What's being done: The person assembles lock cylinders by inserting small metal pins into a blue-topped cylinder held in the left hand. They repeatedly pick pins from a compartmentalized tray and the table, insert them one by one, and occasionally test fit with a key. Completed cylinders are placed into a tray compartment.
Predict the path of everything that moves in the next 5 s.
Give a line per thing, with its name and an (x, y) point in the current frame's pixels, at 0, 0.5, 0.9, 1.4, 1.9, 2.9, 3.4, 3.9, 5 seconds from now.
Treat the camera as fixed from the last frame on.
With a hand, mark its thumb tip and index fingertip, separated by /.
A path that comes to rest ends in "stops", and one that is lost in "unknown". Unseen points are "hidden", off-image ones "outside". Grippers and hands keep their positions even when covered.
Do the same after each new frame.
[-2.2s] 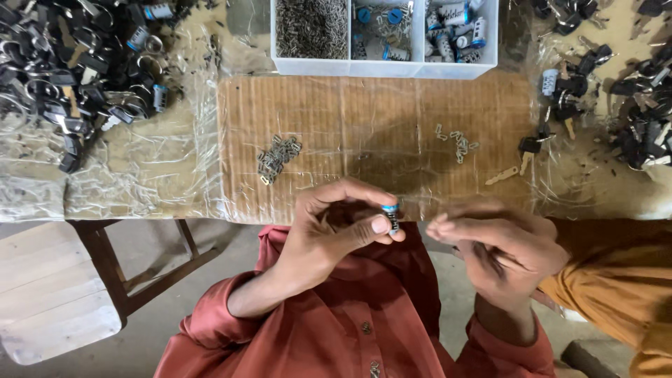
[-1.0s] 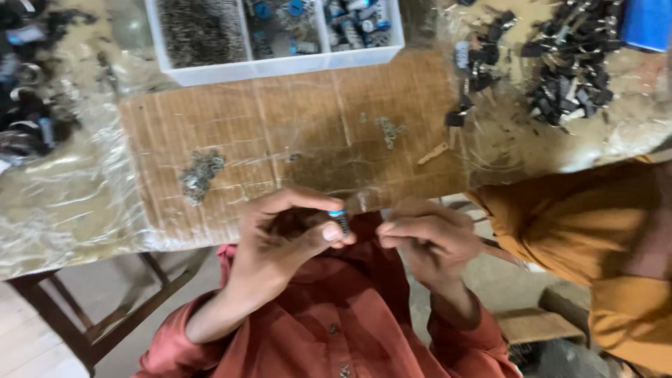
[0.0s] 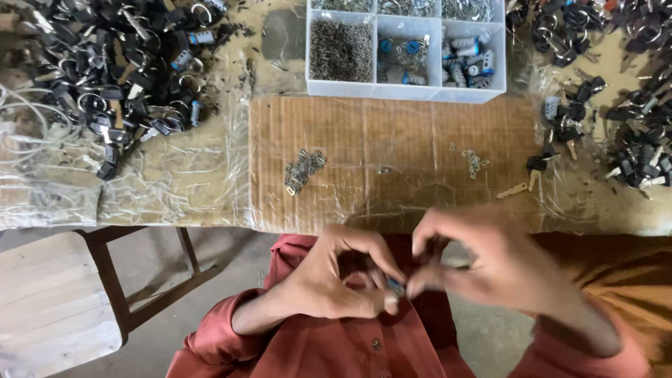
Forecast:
blue-topped lock cylinder: (395, 286) (358, 227) (346, 190) (333, 179) (345, 152) (368, 165) (379, 176) (342, 185) (418, 187)
left hand: (391, 297)/(393, 281) (352, 238)/(353, 216) (341, 201)/(340, 177) (329, 189)/(327, 164) (341, 167)/(337, 137) (363, 181)/(361, 149) (377, 192)/(373, 162) (335, 193)/(334, 171) (412, 199)/(414, 175)
right hand: (420, 275)/(428, 248) (360, 42)/(363, 42) (369, 40)/(372, 44) (358, 20)/(362, 20) (384, 40)/(390, 39) (386, 171)/(380, 102) (395, 181)/(396, 126) (383, 229)/(392, 192) (439, 190)/(443, 187)

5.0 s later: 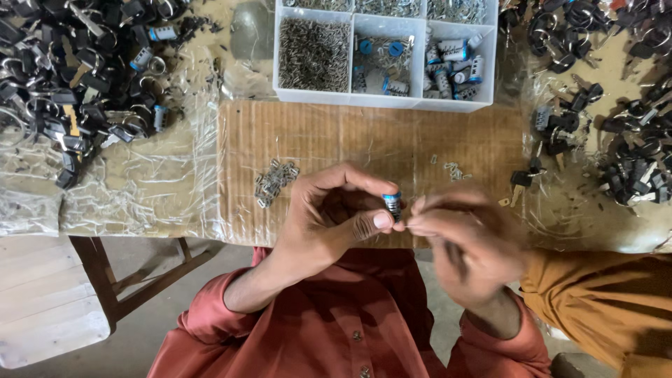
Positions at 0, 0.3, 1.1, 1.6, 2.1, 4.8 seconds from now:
blue-topped lock cylinder: (393, 206) (406, 209) (471, 237) (439, 246) (415, 253) hidden
pair of black-headed keys on a ring: (524, 176) (524, 176) (526, 176) (506, 211) (470, 272) hidden
left hand: (386, 218)/(389, 194) (404, 225)/(408, 205) (465, 249)/(470, 234) (437, 248)/(442, 237) (411, 252)/(417, 246) unknown
right hand: (413, 211)/(416, 211) (425, 212)/(422, 215) (526, 191)/(552, 190) (600, 247)/(639, 243) (441, 287)/(467, 276) (433, 193)/(428, 176)

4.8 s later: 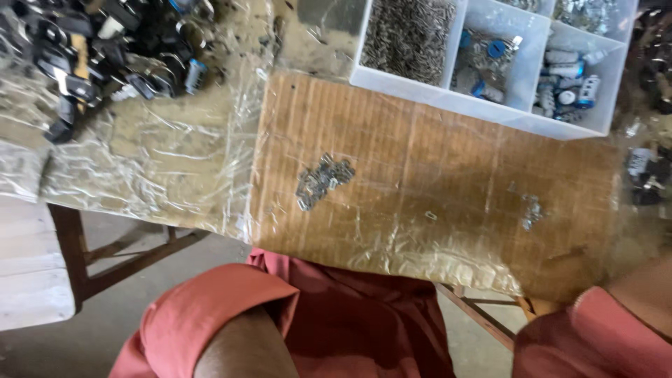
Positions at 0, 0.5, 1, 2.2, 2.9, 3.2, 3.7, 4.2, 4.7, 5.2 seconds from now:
blue-topped lock cylinder: hidden hidden hidden (453, 135) (424, 76) (414, 73) (407, 45) (403, 42) stops
right hand: (509, 228)/(513, 207) (515, 220)/(513, 200) (569, 161)/(559, 137) (495, 140)/(490, 138) (413, 75)/(426, 51) (439, 37)/(428, 43) (447, 26)/(430, 29) (444, 21)/outside (429, 29)/(449, 15) (429, 24)/(447, 17)

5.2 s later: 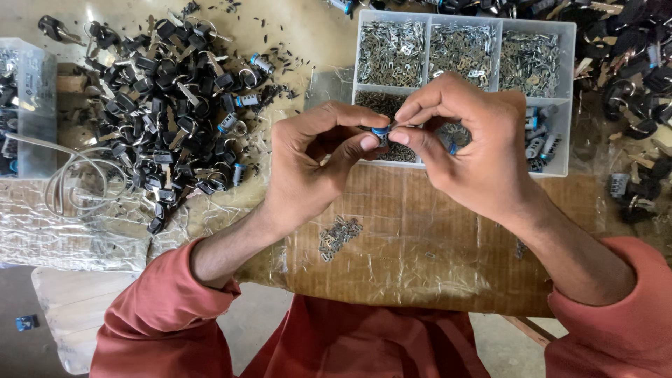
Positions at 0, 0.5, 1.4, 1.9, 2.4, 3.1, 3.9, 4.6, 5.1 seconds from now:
blue-topped lock cylinder: (382, 135) (377, 131) (377, 129) (373, 130) (370, 126) (374, 132) (377, 128) (382, 131) (382, 133)
left hand: (375, 139)/(382, 120) (368, 133)/(374, 114) (370, 135)/(372, 111) (369, 139)/(366, 117) (365, 136)/(363, 113) (369, 140)/(368, 119) (367, 131)/(372, 112) (378, 141)/(381, 112) (380, 147)/(381, 120)
right hand: (395, 124)/(406, 119) (401, 135)/(403, 128) (397, 126)/(400, 86) (395, 118)/(402, 103) (400, 121)/(399, 107) (399, 122)/(399, 122) (403, 147)/(406, 140) (398, 115)/(415, 92) (403, 118)/(422, 102)

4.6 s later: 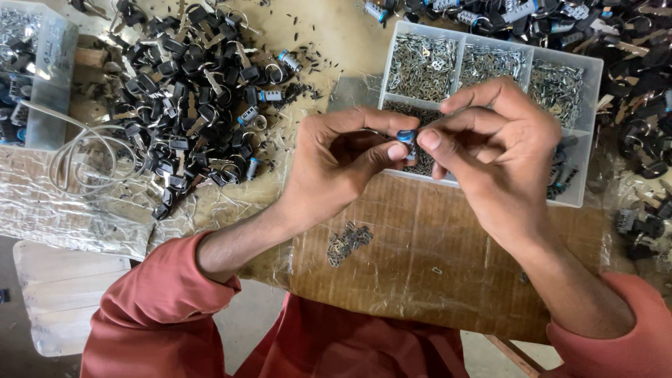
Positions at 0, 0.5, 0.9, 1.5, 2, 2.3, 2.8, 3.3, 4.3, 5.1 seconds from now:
blue-topped lock cylinder: (407, 143) (408, 144) (405, 141) (401, 142) (387, 133) (383, 126) (317, 223) (288, 266) (283, 263) (405, 324)
pair of black-headed keys on a ring: hidden hidden hidden hidden hidden hidden hidden outside (571, 264) (571, 264)
left hand: (402, 152)/(409, 124) (403, 158)/(408, 131) (401, 154)/(406, 130) (394, 145)/(401, 125) (377, 138)/(384, 116) (374, 129)/(379, 106) (305, 228)/(316, 207) (281, 265)/(281, 256) (273, 264)/(272, 257) (401, 322)/(405, 307)
right hand: (426, 129)/(446, 107) (430, 132)/(451, 118) (427, 131)/(447, 113) (439, 135)/(444, 136) outside outside outside outside (584, 317)/(587, 308) (432, 323)/(432, 308)

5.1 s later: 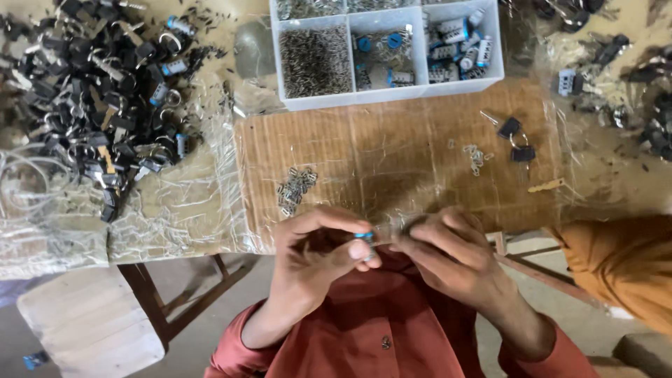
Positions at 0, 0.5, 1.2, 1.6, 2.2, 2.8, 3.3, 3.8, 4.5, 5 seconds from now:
blue-topped lock cylinder: (365, 246) (397, 245) (392, 302) (366, 283) (334, 231) (349, 235) (404, 242) (422, 255) (384, 251) (432, 248)
left hand: (361, 246)/(361, 230) (393, 242)/(400, 228) (395, 305)/(392, 294) (369, 283)/(370, 271) (326, 229)/(327, 214) (343, 230)/(345, 217) (395, 242)/(403, 224) (415, 259)/(423, 240) (381, 245)/(383, 234) (423, 248)/(432, 230)
right hand: (404, 244)/(397, 228) (409, 238)/(412, 233) (431, 36)/(401, 39) outside (429, 188)/(396, 179) (404, 246)/(406, 220) (446, 238)/(449, 241) (435, 241)/(438, 240) (433, 250)/(435, 231) (461, 251)/(458, 250)

